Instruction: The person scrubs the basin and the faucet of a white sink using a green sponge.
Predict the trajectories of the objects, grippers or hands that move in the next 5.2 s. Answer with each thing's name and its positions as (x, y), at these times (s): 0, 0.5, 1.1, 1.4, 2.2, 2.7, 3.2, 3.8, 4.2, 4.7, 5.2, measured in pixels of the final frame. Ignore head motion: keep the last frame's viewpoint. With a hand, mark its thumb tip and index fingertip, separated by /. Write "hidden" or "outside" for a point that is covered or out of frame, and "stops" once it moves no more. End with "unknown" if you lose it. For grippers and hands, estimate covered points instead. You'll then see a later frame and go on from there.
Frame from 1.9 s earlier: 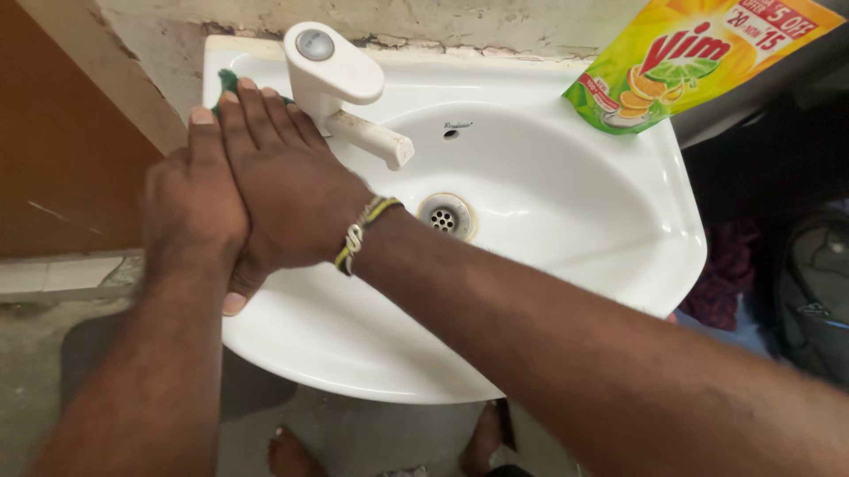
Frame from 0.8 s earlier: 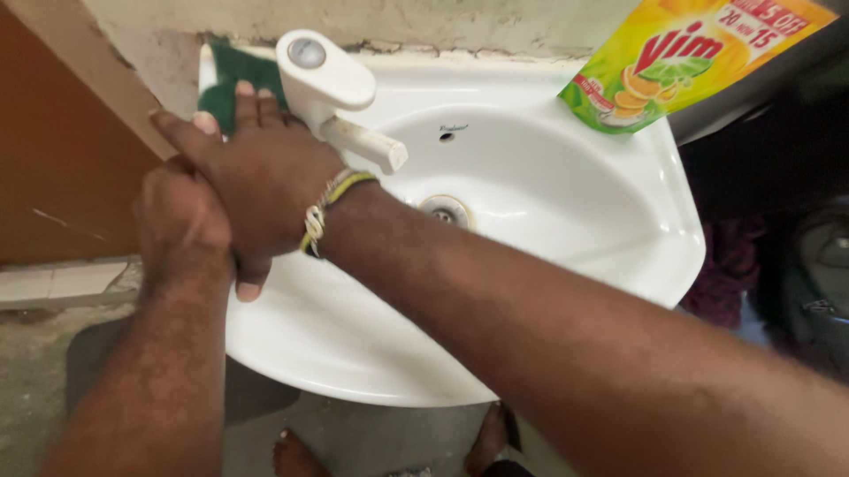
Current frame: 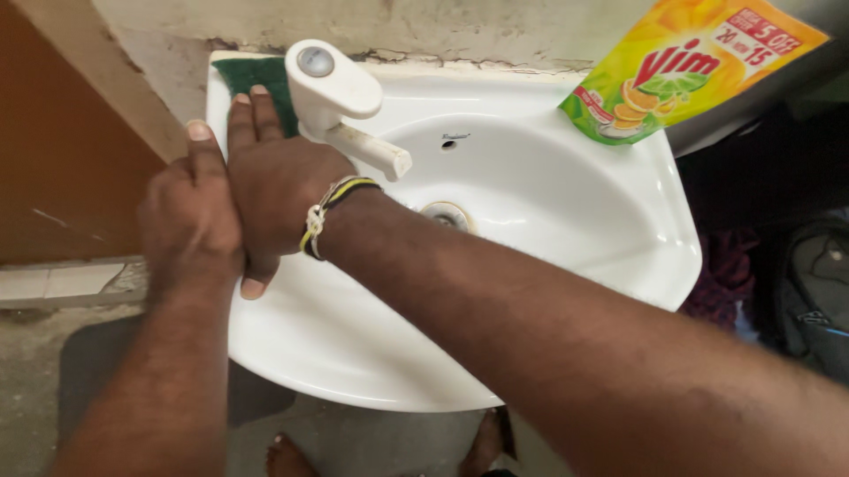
green scouring sponge: (255, 90) (269, 94) (261, 88) (258, 85) (279, 149) (280, 322) (293, 352) (477, 387) (409, 391) (305, 365) (263, 299)
left hand: (199, 122)/(225, 170) (187, 114)/(220, 157) (185, 111)/(226, 160) (192, 119)/(220, 166) (193, 126)/(226, 174) (199, 123)/(205, 173) (198, 131)/(208, 176) (193, 132)/(209, 177) (200, 126)/(202, 172) (209, 133)/(209, 160) (218, 137)/(212, 170)
right hand: (259, 289)/(220, 103) (270, 288)/(218, 145) (255, 258)/(259, 185) (252, 271)/(250, 125) (249, 270)/(261, 209) (308, 387)/(291, 322) (329, 451)/(307, 361) (488, 416)/(489, 387) (403, 389)/(409, 373) (291, 363)/(310, 333) (257, 248)/(286, 263)

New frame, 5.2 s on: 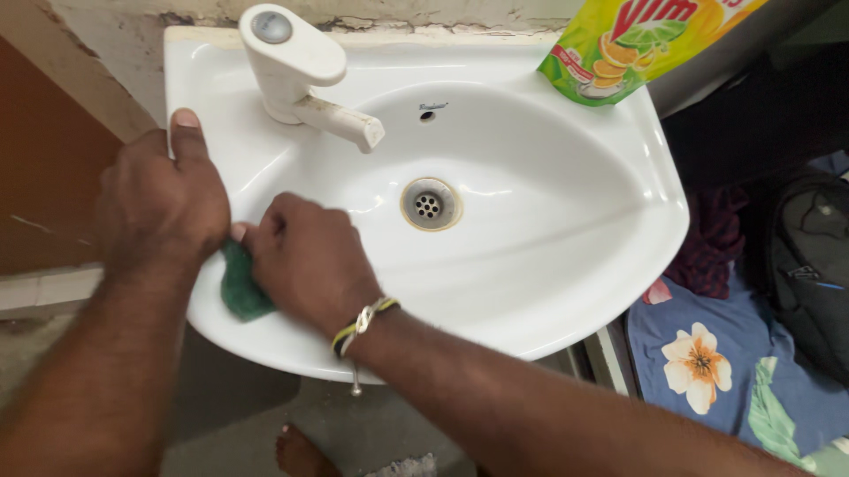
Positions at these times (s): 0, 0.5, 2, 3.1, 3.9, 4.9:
green scouring sponge: (247, 278) (263, 194) (278, 175) (301, 153) (302, 154) (310, 152)
left hand: (187, 113)/(188, 151) (243, 129)/(211, 159) (255, 137)/(208, 167) (223, 111)/(196, 161) (223, 112)/(199, 167) (212, 109)/(199, 165)
right hand: (237, 227)/(269, 242) (262, 145)/(300, 185) (292, 242)/(262, 172) (313, 240)/(304, 119) (312, 238)/(303, 122) (344, 221)/(302, 112)

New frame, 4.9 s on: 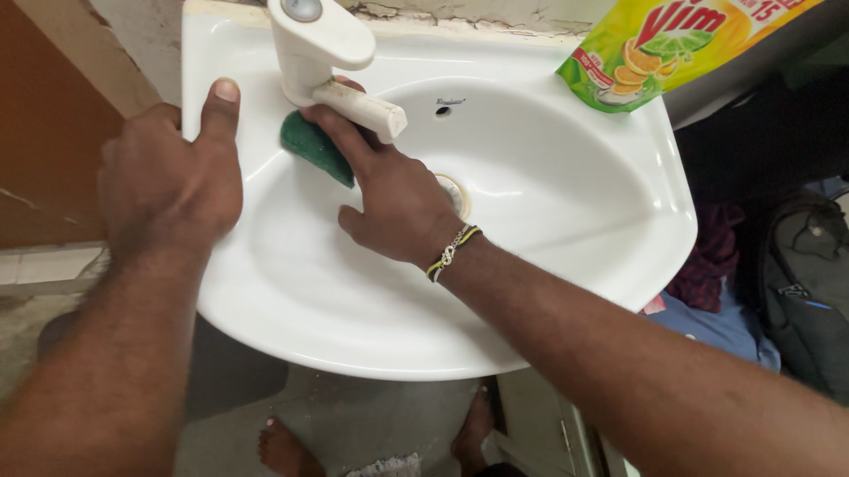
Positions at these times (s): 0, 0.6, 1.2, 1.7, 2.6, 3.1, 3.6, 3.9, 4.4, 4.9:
green scouring sponge: (320, 143) (325, 142) (424, 101) (536, 126) (555, 147) (497, 208) (418, 293) (535, 297) (643, 180) (654, 214)
left hand: (224, 92)/(205, 149) (231, 92)/(202, 140) (226, 95)/(202, 146) (225, 92)/(189, 142) (232, 98)/(197, 143) (232, 100)/(191, 145) (229, 103)/(191, 150) (225, 106)/(192, 158) (228, 103)/(188, 147) (226, 102)/(186, 151)
right hand: (351, 215)/(316, 100) (329, 239)/(311, 110) (442, 192)/(408, 73) (522, 213)/(523, 104) (524, 231)/(526, 165) (527, 245)/(529, 192) (415, 313)/(426, 307) (526, 324)/(529, 283) (621, 224)/(641, 169) (660, 252)/(651, 213)

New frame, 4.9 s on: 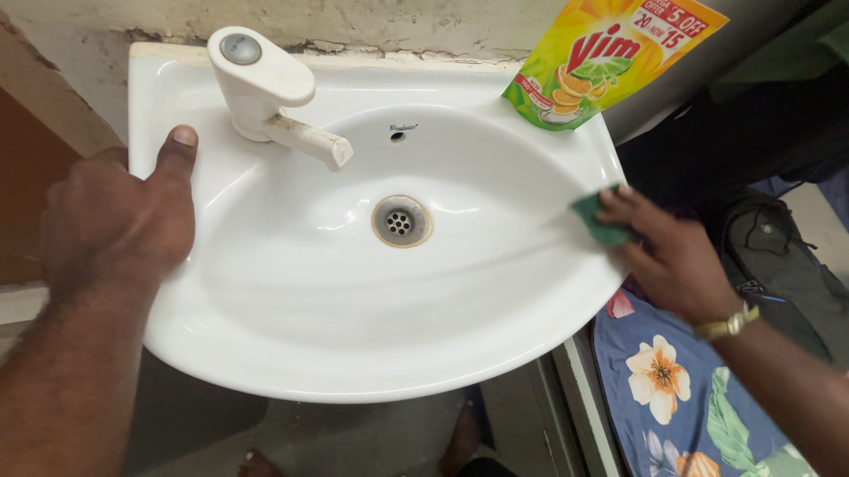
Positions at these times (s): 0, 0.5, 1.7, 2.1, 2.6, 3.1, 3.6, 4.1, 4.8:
green scouring sponge: (608, 217) (436, 352) (203, 234) (187, 127) (183, 113) (207, 182) (261, 330) (548, 282) (436, 328)
left hand: (184, 140)/(148, 188) (186, 139)/(147, 179) (131, 136)/(161, 146) (135, 121)/(108, 130) (132, 131)/(124, 134) (131, 117)/(127, 134) (171, 152)/(117, 151) (170, 154)/(127, 165) (171, 154)/(133, 170)
right hand: (617, 252)/(605, 216) (428, 435)/(435, 351) (149, 409)/(195, 225) (155, 322)/(172, 125) (165, 322)/(163, 119) (162, 329)/(187, 180) (290, 447)/(269, 325) (548, 310)/(548, 281) (474, 353)/(424, 322)

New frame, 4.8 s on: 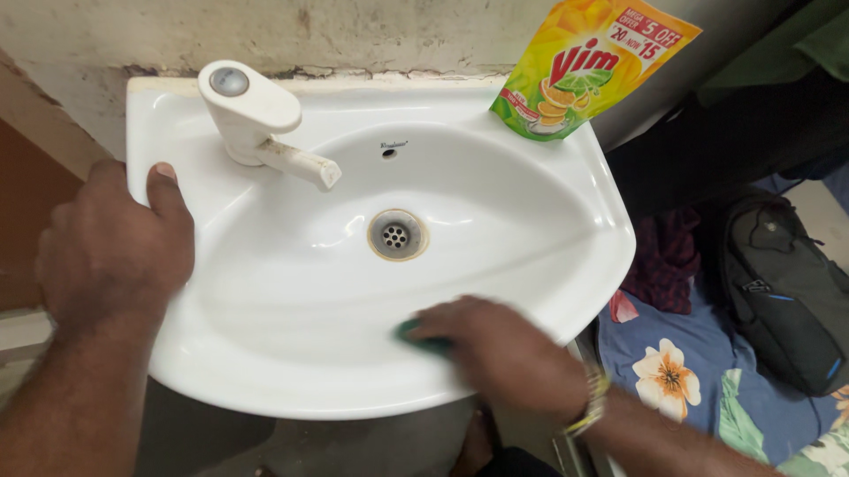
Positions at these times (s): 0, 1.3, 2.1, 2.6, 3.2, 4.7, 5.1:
green scouring sponge: (427, 338) (550, 284) (560, 293) (340, 376) (369, 361) (221, 294) (408, 371)
left hand: (167, 180)/(132, 196) (162, 168)/(128, 138) (152, 173)/(121, 145) (158, 173)/(128, 187) (394, 376)/(368, 327) (308, 345)/(217, 284) (415, 393)/(411, 359)
right hand: (466, 361)/(415, 332) (573, 299)/(545, 288) (594, 326)/(559, 311) (361, 422)/(341, 403) (378, 437)/(359, 383) (549, 272)/(544, 256) (545, 275)/(540, 256)

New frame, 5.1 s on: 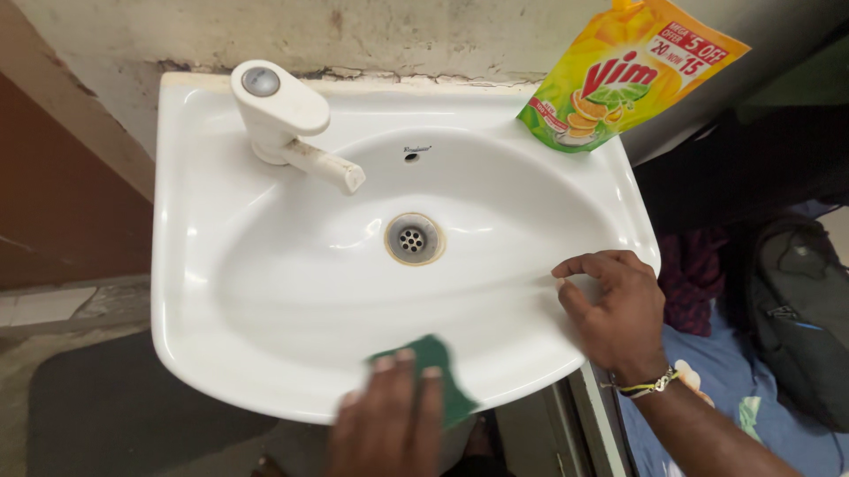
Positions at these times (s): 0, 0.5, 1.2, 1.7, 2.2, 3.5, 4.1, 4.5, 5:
green scouring sponge: (422, 382) (333, 364) (216, 140) (297, 336) (462, 306) (424, 135) (476, 138) (450, 134) (353, 151)
left hand: (428, 404)/(425, 369) (404, 441)/(327, 345) (295, 231)/(220, 122) (346, 389)/(306, 339) (525, 391)/(473, 314) (320, 341)/(283, 283) (319, 338)/(282, 280) (320, 335)/(282, 288) (322, 338)/(284, 295)
right hand: (567, 292)/(562, 272) (567, 291)/(563, 271) (567, 291)/(562, 271) (560, 296)/(556, 277) (479, 334)/(461, 283) (444, 234)/(426, 152) (465, 230)/(468, 147) (435, 243)/(437, 159) (376, 269)/(352, 187)

